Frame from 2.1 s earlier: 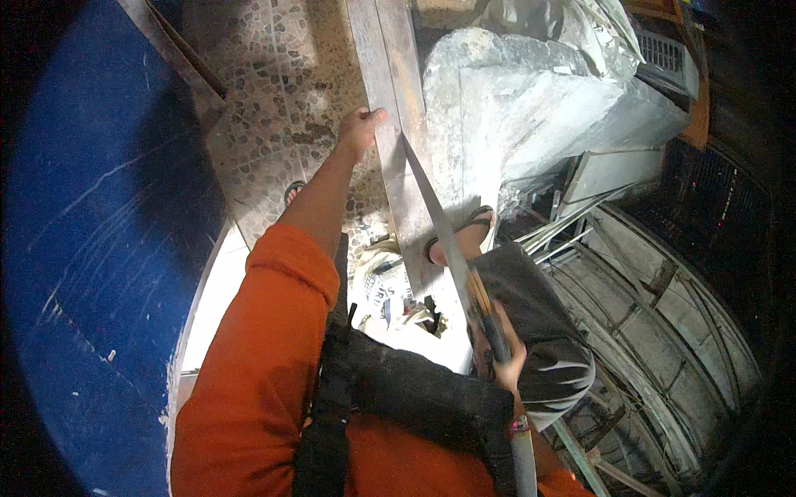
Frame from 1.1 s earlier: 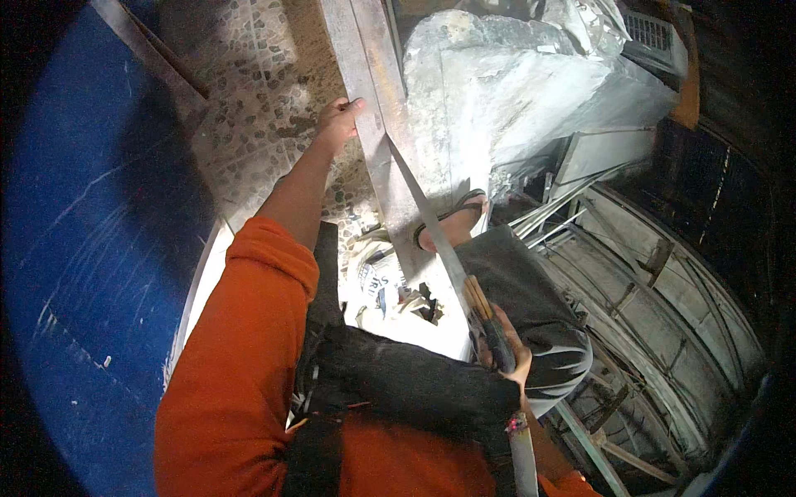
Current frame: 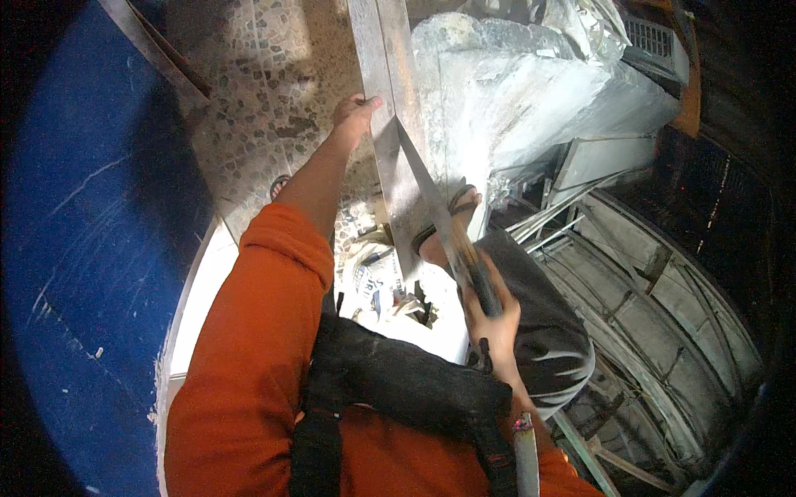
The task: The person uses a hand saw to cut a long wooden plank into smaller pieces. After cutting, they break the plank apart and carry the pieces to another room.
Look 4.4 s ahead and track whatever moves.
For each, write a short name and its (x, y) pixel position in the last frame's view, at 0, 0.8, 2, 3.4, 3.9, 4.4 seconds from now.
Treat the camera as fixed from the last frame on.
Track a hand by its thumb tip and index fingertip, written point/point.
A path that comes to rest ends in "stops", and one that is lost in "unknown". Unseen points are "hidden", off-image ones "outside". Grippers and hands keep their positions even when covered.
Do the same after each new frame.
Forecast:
hand saw with orange and black handle: (450, 234) (416, 150) (448, 238) (406, 131) (411, 150) (408, 160)
long pale wooden plank: (396, 121) (391, 113) (389, 128) (381, 102) (386, 105) (377, 106)
left hand: (379, 96)/(375, 100) (376, 103)/(370, 107) (370, 97)/(370, 104) (366, 89)/(360, 91) (372, 94)/(368, 97) (364, 91)/(360, 89)
right hand: (468, 287)/(484, 254) (416, 167)/(426, 168) (464, 292)/(475, 266) (406, 144)/(412, 141) (404, 174)/(414, 155) (402, 177)/(414, 158)

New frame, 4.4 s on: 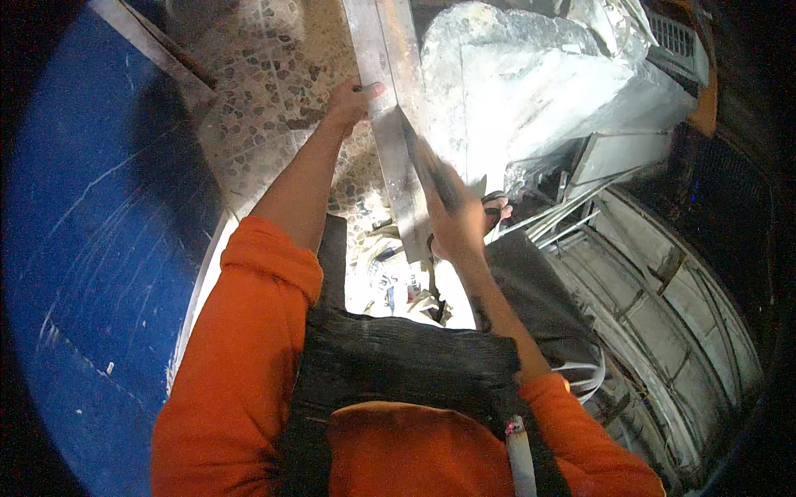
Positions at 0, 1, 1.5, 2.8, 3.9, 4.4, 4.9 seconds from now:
hand saw with orange and black handle: (429, 162) (434, 180) (436, 175) (461, 287) (445, 258) (447, 250) (442, 233)
right hand: (423, 180)/(436, 159) (433, 205)/(440, 186) (438, 206)/(444, 187) (481, 344)/(493, 318) (461, 299)/(469, 277) (473, 338)/(484, 315) (448, 273)/(454, 255)

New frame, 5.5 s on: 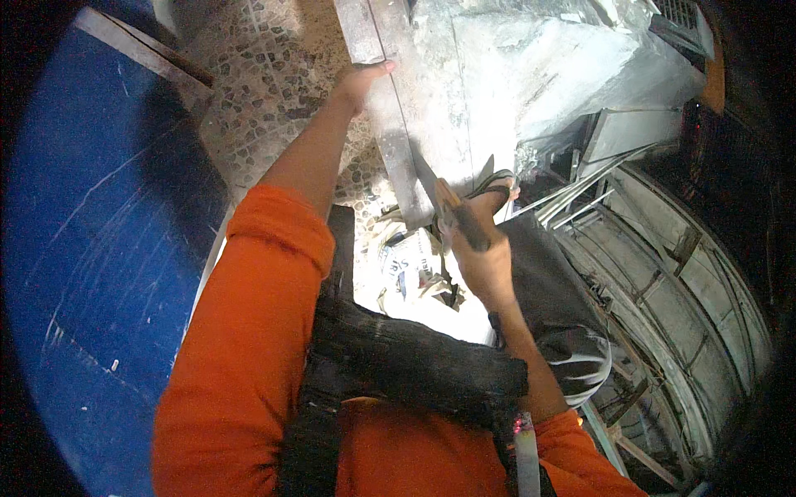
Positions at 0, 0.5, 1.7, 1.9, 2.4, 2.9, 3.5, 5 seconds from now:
hand saw with orange and black handle: (445, 199) (473, 275) (431, 180) (464, 268) (468, 281) (439, 200) (458, 263) (436, 185)
long pale wooden plank: (393, 81) (398, 79) (397, 79) (392, 79) (392, 76) (394, 72) (395, 79) (410, 80)
left hand: (395, 65)/(389, 63) (397, 67)/(394, 66) (395, 63)/(392, 63) (394, 65)/(391, 66) (392, 61)/(387, 56) (389, 57)/(381, 56) (395, 60)/(392, 58) (409, 61)/(406, 58)
right hand: (456, 230)/(465, 206) (487, 328)/(498, 303) (436, 208)/(447, 191) (488, 321)/(495, 296) (491, 345)/(504, 314) (446, 233)/(447, 215) (482, 313)/(482, 298) (439, 194)/(439, 187)

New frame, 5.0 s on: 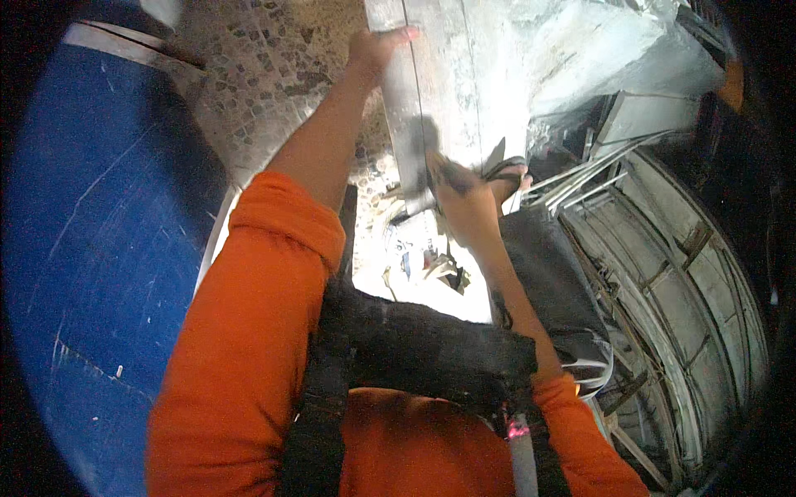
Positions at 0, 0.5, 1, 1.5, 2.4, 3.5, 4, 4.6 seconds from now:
hand saw with orange and black handle: (440, 171) (454, 226) (468, 259) (440, 175) (471, 275) (458, 237) (471, 281) (470, 277)
left hand: (411, 36)/(408, 32) (403, 36)/(400, 32) (399, 32)/(399, 29) (404, 39)/(397, 34) (408, 33)/(402, 27) (414, 33)/(405, 28) (397, 30)/(390, 22) (404, 28)/(401, 24)
right hand: (443, 182)/(444, 173) (487, 312)/(498, 289) (477, 303)/(482, 288) (441, 189)/(444, 171) (485, 332)/(494, 307) (471, 298)/(477, 280) (480, 326)/(488, 304) (485, 325)/(484, 312)

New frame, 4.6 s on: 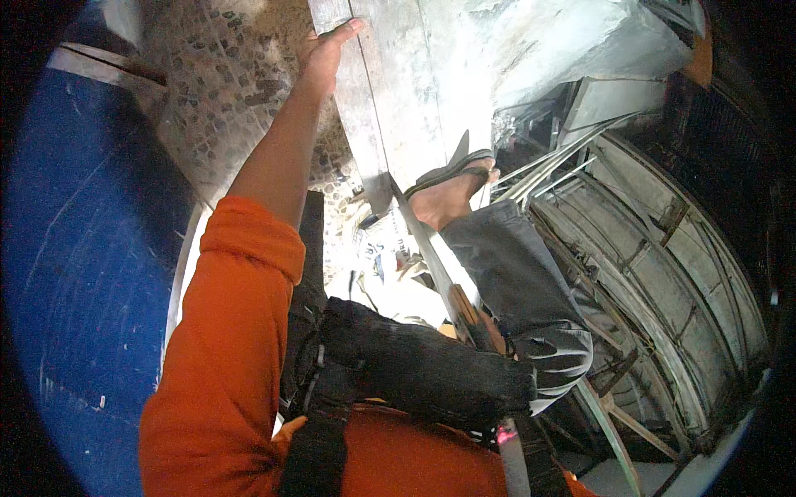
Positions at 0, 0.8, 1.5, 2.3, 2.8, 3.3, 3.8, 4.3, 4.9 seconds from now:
hand saw with orange and black handle: (443, 273) (440, 246) (441, 209) (534, 308) (569, 445) (687, 318) (511, 87) (417, 42) (548, 198)
long pale wooden plank: (363, 55) (359, 49) (346, 20) outside hidden hidden (84, 85) hidden hidden
left hand: (359, 27)/(356, 24) (348, 23)/(344, 20) (349, 17)/(336, 13) outside unknown
right hand: (463, 321)/(461, 307) (444, 293)/(455, 262) (460, 251)/(469, 214) (561, 472)/(590, 413) outside/(645, 475) (619, 469)/(631, 445) (556, 156)/(540, 170) (461, 122)/(449, 117) (192, 142)/(218, 98)

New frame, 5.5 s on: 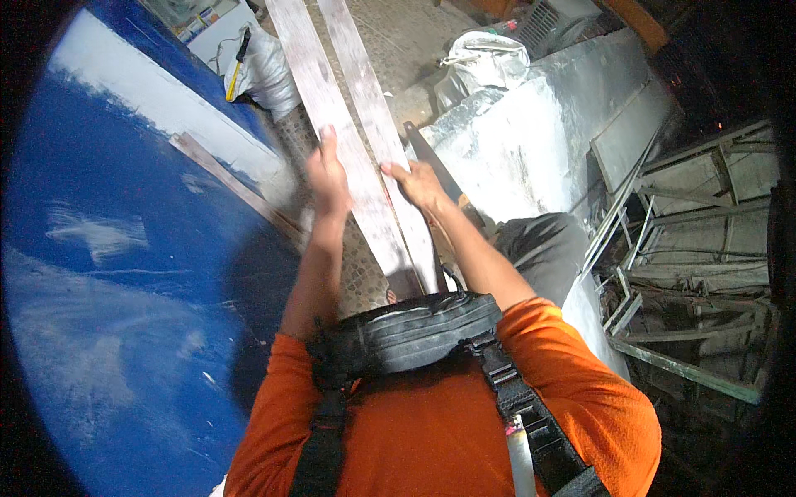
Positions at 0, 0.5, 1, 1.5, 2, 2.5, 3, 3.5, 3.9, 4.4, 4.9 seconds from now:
long pale wooden plank: (342, 143) (348, 86) (339, 82) (355, 73) (308, 66) (383, 69) (365, 99) (283, 116) (305, 88) (292, 126) (273, 150)
narrow pale wooden strip: (383, 137) (398, 81) (407, 79) (482, 76) (535, 89) (441, 80) (480, 78) (677, 233) (624, 202) (626, 170) (628, 153)
left hand: (324, 126)/(348, 130) (303, 20)/(331, 48) (295, 31)/(325, 45) (299, 24)/(330, 19) (244, 28)/(289, 18) (367, 4)/(392, 14) (335, 42)/(328, 71) (232, 89)/(250, 87) (262, 53)/(287, 54) (304, 128)/(299, 120) (262, 131)/(271, 128)
right hand: (384, 166)/(387, 170) (385, 78)/(384, 91) (397, 80)/(395, 89) (471, 69)/(470, 78) (524, 88)/(519, 92) (430, 80)/(422, 85) (468, 78)/(450, 92) (720, 243)/(702, 217) (651, 196)/(636, 186) (629, 166)/(610, 157) (624, 154)/(612, 160)

